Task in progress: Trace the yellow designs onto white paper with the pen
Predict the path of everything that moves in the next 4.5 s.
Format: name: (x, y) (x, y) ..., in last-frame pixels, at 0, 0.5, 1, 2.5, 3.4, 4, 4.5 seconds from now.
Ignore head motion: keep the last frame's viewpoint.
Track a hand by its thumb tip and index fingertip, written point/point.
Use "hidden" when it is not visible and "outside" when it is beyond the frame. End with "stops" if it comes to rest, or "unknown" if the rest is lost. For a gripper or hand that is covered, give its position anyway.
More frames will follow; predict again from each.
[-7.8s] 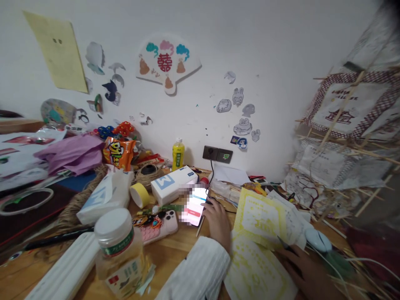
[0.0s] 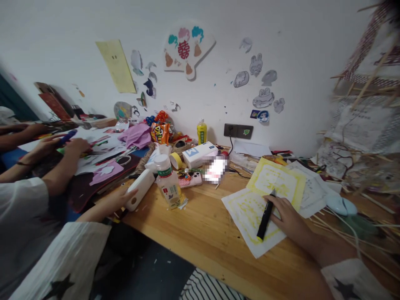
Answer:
black marker pen with yellow end: (266, 217) (265, 218) (266, 218) (253, 212) stops

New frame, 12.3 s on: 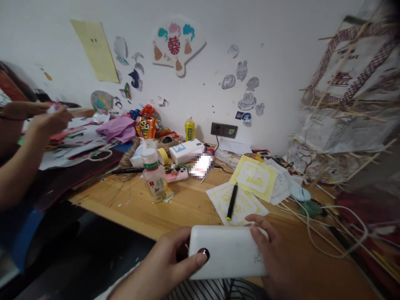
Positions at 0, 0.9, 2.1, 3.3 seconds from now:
white power bank: (229, 252) (274, 239) (262, 245) (255, 245)
short black and yellow cable: hidden (193, 227) (222, 239) (220, 243)
left hand: (208, 257)/(209, 248) (201, 229)/(203, 218) (217, 237)/(221, 245) (221, 235)/(210, 255)
right hand: (246, 223)/(243, 221) (295, 225)/(286, 229) (280, 225)/(282, 233) (275, 224)/(280, 233)

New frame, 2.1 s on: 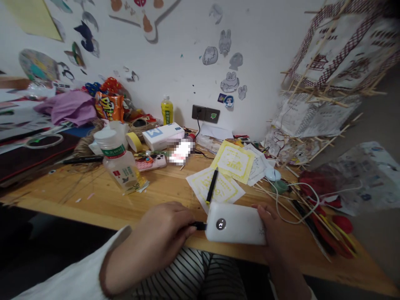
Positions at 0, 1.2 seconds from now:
left hand: (192, 225)/(196, 232) (196, 222)/(185, 243)

